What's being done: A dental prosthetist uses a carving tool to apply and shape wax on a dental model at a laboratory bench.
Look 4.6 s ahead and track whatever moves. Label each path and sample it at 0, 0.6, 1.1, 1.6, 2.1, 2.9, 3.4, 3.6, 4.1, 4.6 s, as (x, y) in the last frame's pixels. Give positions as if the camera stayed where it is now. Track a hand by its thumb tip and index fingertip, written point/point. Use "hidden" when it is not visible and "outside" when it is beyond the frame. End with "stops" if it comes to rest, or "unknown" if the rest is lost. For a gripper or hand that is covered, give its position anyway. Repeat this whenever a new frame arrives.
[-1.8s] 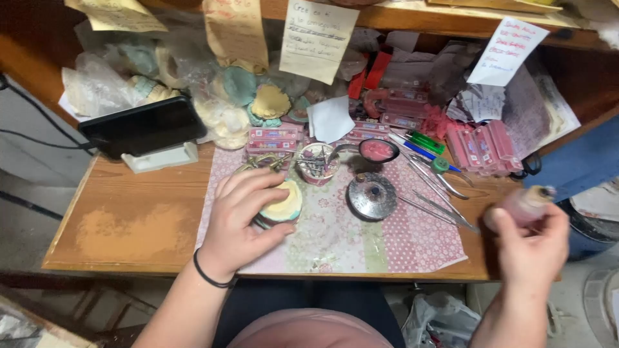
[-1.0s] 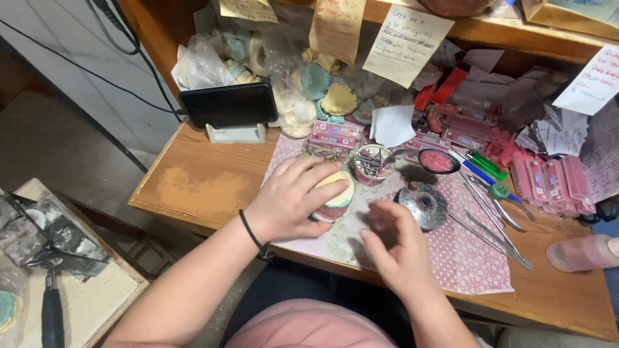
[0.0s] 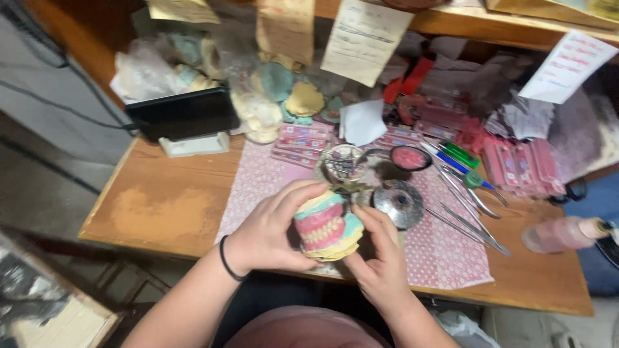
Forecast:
dental model with pink wax gums: (326, 226) (312, 217) (296, 206) (299, 208) (304, 210) (320, 220) (316, 220) (317, 221) (317, 219) (320, 225)
metal wax carving tool: (456, 226) (452, 230) (472, 195) (457, 204) (448, 200) (450, 209) stops
round metal alcohol burner: (398, 203) (398, 203) (398, 203) (399, 206) (395, 191) stops
left hand: (321, 260)/(324, 188) (324, 265)/(294, 187) (317, 249)/(271, 177) (318, 252)/(274, 178) (323, 256)/(280, 182) (329, 259)/(309, 193) (323, 264)/(305, 191) (319, 264)/(304, 193) (312, 251)/(304, 193) (315, 254)/(309, 200)
right hand: (341, 247)/(354, 209) (470, 250)/(466, 248) (453, 196)/(458, 194) (427, 219)/(451, 211) (416, 210)/(440, 208) (456, 203)/(438, 196) stops

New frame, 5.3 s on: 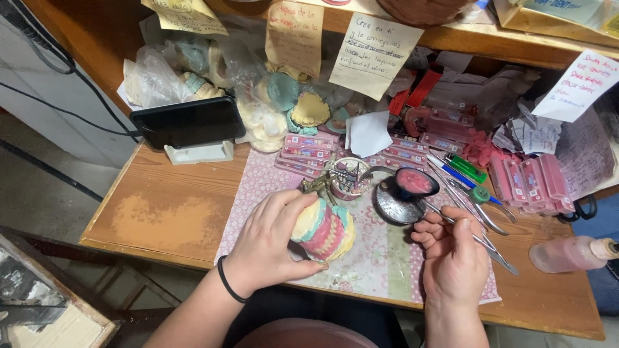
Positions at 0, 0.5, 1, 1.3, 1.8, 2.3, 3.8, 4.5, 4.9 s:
left hand: (323, 264)/(312, 197) (328, 263)/(317, 198) (327, 269)/(322, 204) stops

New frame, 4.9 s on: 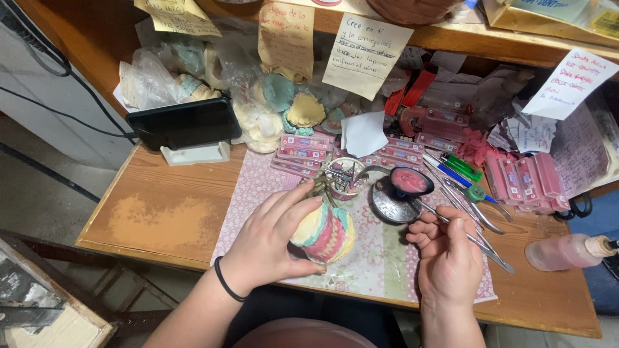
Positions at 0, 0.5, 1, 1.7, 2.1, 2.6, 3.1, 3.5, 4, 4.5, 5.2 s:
metal wax carving tool: (450, 223) (449, 223) (449, 223) (450, 224) (451, 224) (458, 228) (449, 217) (449, 220) (449, 222) (425, 248) (389, 254)
right hand: (458, 219)/(441, 213) (458, 219)/(441, 212) (459, 219)/(441, 212) (458, 218)/(440, 213) (460, 220)/(442, 213) (468, 225)/(449, 221) (462, 218)/(448, 213) (462, 221)/(448, 214) (461, 221)/(447, 214) (434, 246)/(417, 238) (400, 259)/(388, 251)

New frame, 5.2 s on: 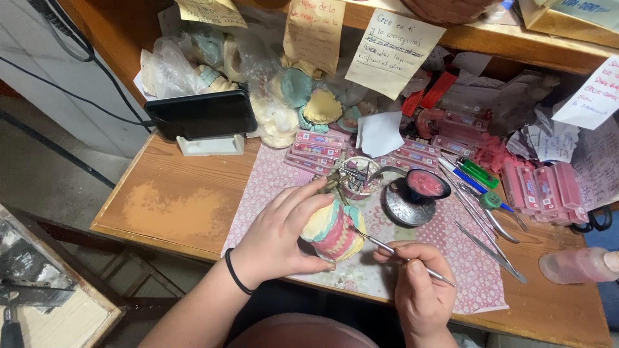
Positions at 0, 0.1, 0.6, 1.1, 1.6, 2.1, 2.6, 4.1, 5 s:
metal wax carving tool: (402, 256) (403, 256) (449, 243) (469, 223) (467, 226) (396, 264) (386, 272) (467, 228) (388, 268)
right hand: (413, 262)/(401, 253) (413, 262)/(399, 253) (460, 240)/(441, 235) (485, 223)/(468, 218) (484, 230)/(468, 221) (403, 277)/(390, 261) (393, 291)/(383, 270) (483, 228)/(464, 220) (393, 282)/(383, 263)

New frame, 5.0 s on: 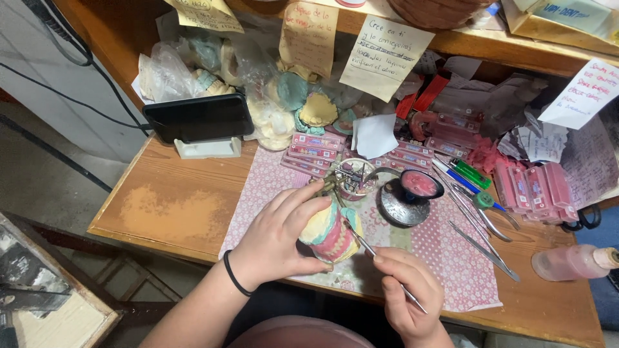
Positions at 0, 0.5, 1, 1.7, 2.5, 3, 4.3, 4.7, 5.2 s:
metal wax carving tool: (384, 266) (380, 266) (374, 270) (408, 283) (474, 234) (473, 238) (435, 252) (380, 230) (366, 217)
right hand: (389, 279)/(379, 262) (385, 283)/(375, 263) (379, 297)/(370, 273) (410, 299)/(396, 276) (489, 234)/(473, 224) (481, 238)/(468, 227) (437, 261)/(416, 247) (356, 250)/(370, 244) (353, 247)/(357, 242)

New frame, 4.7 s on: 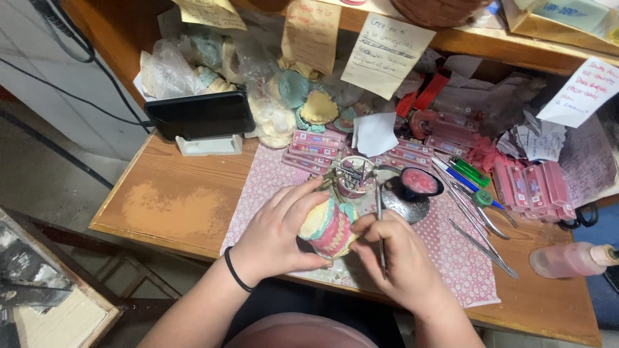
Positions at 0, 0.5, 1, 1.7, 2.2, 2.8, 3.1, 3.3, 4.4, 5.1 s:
metal wax carving tool: (380, 227) (366, 214) (367, 215) (388, 220) (463, 166) (512, 198) (474, 241) (454, 232) (453, 240) (453, 240)
right hand: (357, 246)/(371, 241) (354, 244)/(358, 239) (356, 245)/(361, 243) (372, 245)/(378, 238) (443, 179)/(456, 171) (479, 214)/(500, 176) (470, 240)/(464, 224) (465, 246)/(461, 233) (493, 167)/(485, 165) (490, 171)/(498, 174)

